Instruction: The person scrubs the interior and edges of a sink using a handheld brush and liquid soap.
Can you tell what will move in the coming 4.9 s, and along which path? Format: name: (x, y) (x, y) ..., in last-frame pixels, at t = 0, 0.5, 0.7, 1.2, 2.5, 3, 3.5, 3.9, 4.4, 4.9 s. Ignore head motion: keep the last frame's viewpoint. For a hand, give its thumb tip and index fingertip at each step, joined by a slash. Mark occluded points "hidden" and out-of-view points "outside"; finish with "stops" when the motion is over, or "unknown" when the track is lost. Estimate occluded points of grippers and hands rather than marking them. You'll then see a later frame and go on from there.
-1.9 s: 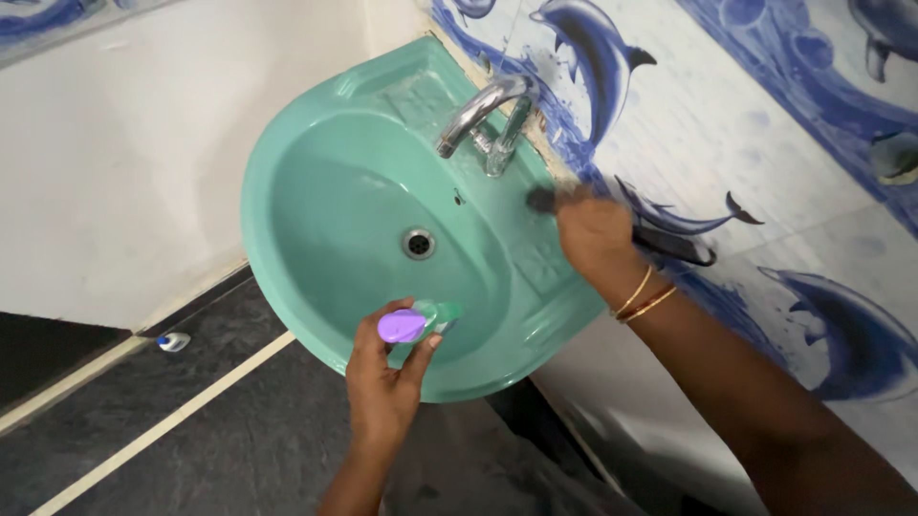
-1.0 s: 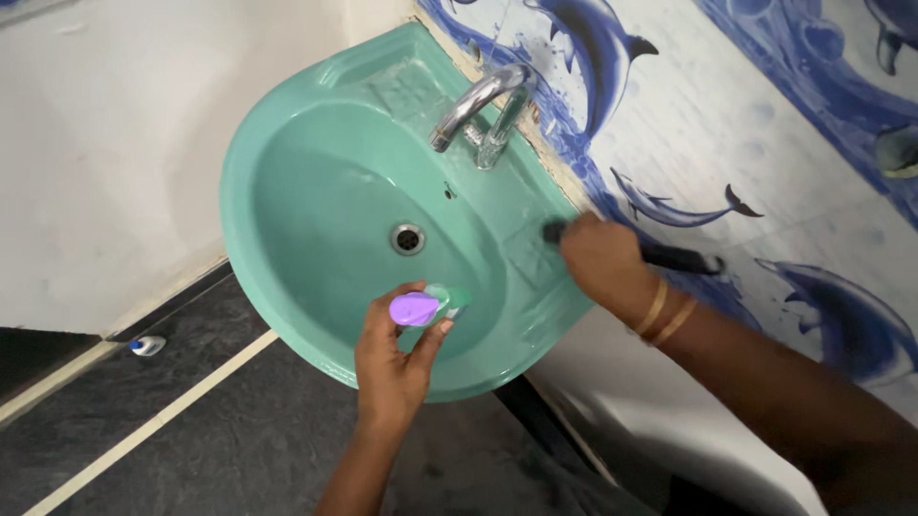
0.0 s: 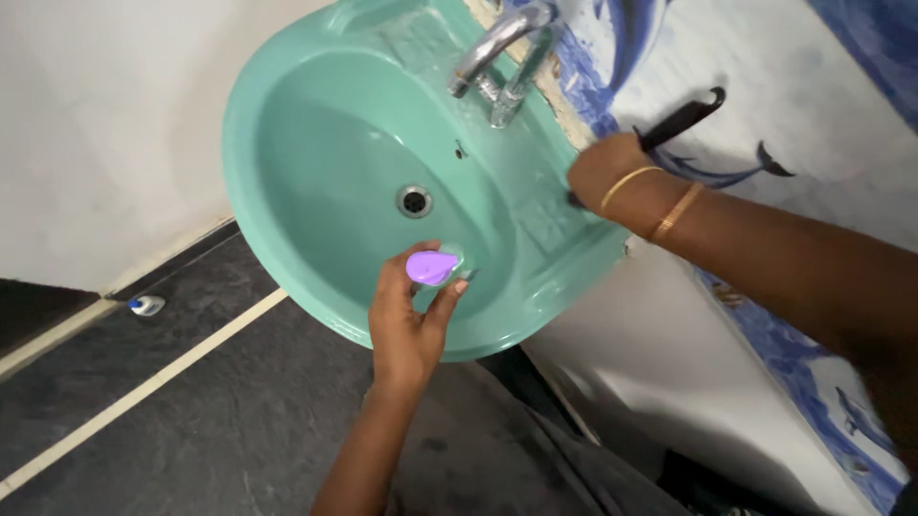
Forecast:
soap bottle with purple pump: (443, 267) (511, 183) (550, 147) (568, 117) (546, 127) stops
black scrub brush: (643, 146) (653, 241) (677, 256) (695, 271) (626, 347) (627, 345) (602, 372) (568, 397) (535, 412) (571, 370)
left hand: (461, 282)/(432, 252) (541, 196)/(513, 157) (572, 162)/(551, 117) (587, 126)/(569, 72) (451, 298)/(447, 270) (445, 303)/(442, 278) (442, 300)/(440, 275) (432, 301)/(431, 276) (427, 300)/(428, 276) (423, 300)/(423, 274)
right hand: (595, 193)/(602, 191) (603, 248)/(608, 250) (630, 240)/(622, 228) (675, 275)/(663, 233) (617, 321)/(613, 288) (620, 316)/(635, 286) (595, 346)/(608, 313) (554, 386)/(552, 342) (518, 387)/(502, 343) (530, 354)/(525, 310)

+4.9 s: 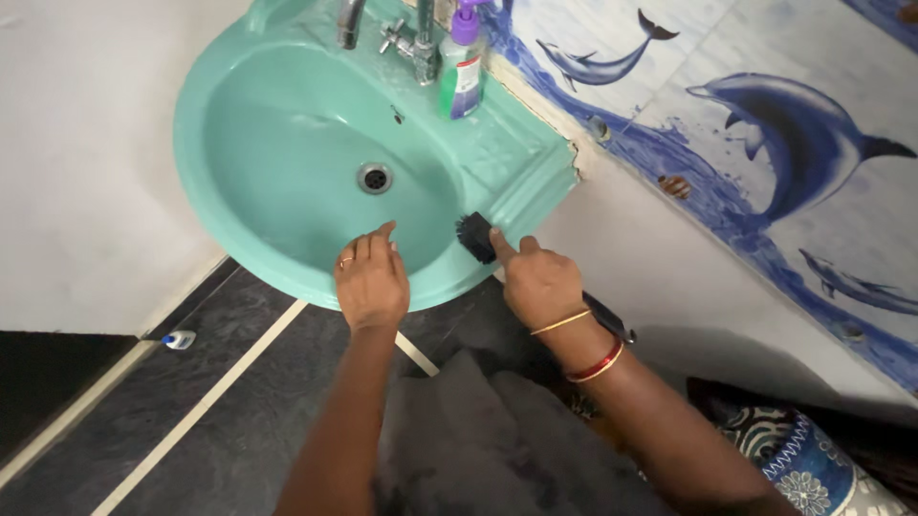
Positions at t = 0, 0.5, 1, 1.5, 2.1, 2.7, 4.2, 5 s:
black scrub brush: (546, 282) (541, 222) (482, 128) (446, 115) (459, 151) (486, 172) (417, 202) (383, 222)
left hand: (393, 249)/(388, 226) (397, 239)/(385, 215) (391, 233)/(376, 204) (380, 235)/(365, 207) (363, 247)/(334, 224) (395, 235)/(372, 211) (421, 171)/(408, 165) (367, 205)/(363, 199)
right hand: (505, 277)/(491, 237) (493, 228)/(469, 214) (461, 168)/(463, 164) (448, 156)/(445, 153) (454, 195)/(456, 191) (488, 176)/(478, 183) (413, 211)/(410, 208) (364, 228)/(370, 233)

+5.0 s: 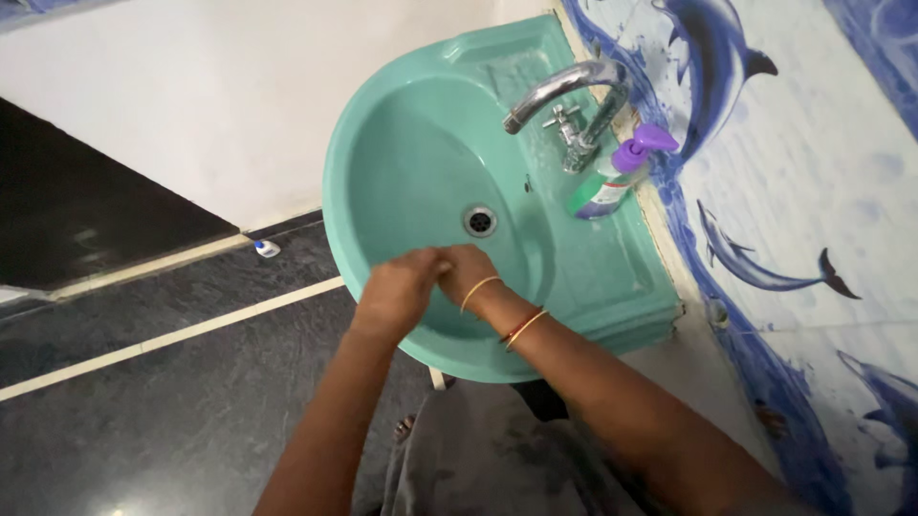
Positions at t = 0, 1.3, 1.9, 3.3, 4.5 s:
black scrub brush: (452, 272) (479, 268) (493, 253) (501, 243) (491, 272)
left hand: (443, 260)/(444, 251) (461, 224)/(452, 225) (501, 230)/(480, 224) (488, 242)/(494, 231) (479, 273)/(470, 269)
right hand: (433, 262)/(437, 267) (442, 240)/(438, 242) (470, 247)/(466, 242) (493, 246)/(499, 241) (484, 268)/(489, 263)

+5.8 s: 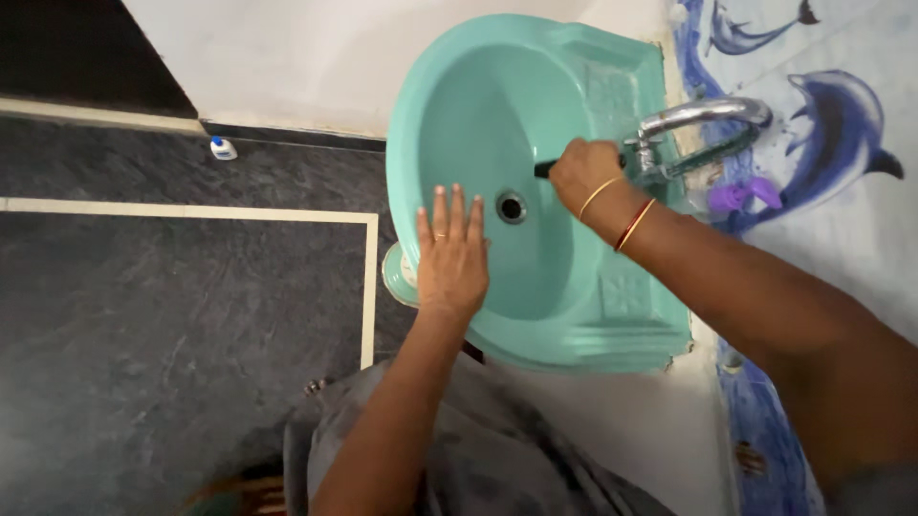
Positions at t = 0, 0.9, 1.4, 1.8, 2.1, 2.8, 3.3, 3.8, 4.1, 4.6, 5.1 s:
black scrub brush: (585, 163) (567, 219) (611, 168) (622, 203) (604, 233) (593, 191) (576, 226) (567, 231) (562, 218) (561, 232) (557, 239)
right hand: (572, 178)/(576, 180) (561, 185)/(560, 182) (604, 191)/(607, 189) (616, 202)/(594, 195) (628, 227)/(637, 227) (590, 206)/(586, 200) (577, 202)/(573, 199) (586, 236)/(586, 238) (577, 225)/(575, 228) (566, 238)/(563, 239) (558, 241)/(556, 241)

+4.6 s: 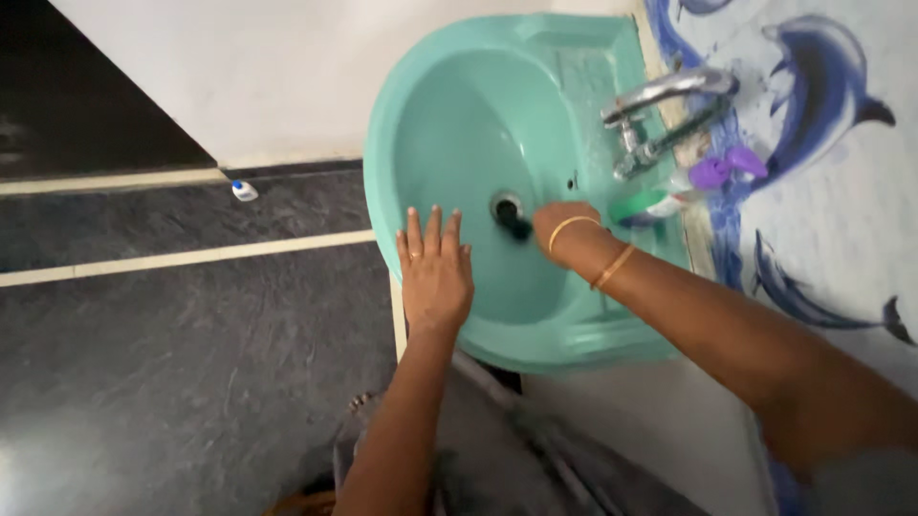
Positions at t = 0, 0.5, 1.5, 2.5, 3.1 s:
black scrub brush: (552, 231) (550, 238) (550, 221) (526, 256) (466, 224)
left hand: (467, 250)/(456, 216) (467, 250)/(456, 216) (463, 252)/(453, 218) (439, 245)/(401, 213) (441, 249)/(398, 216)
right hand: (558, 237)/(557, 237) (551, 241)/(550, 240) (552, 223)/(551, 226) (521, 256)/(523, 257) (467, 229)/(464, 233)

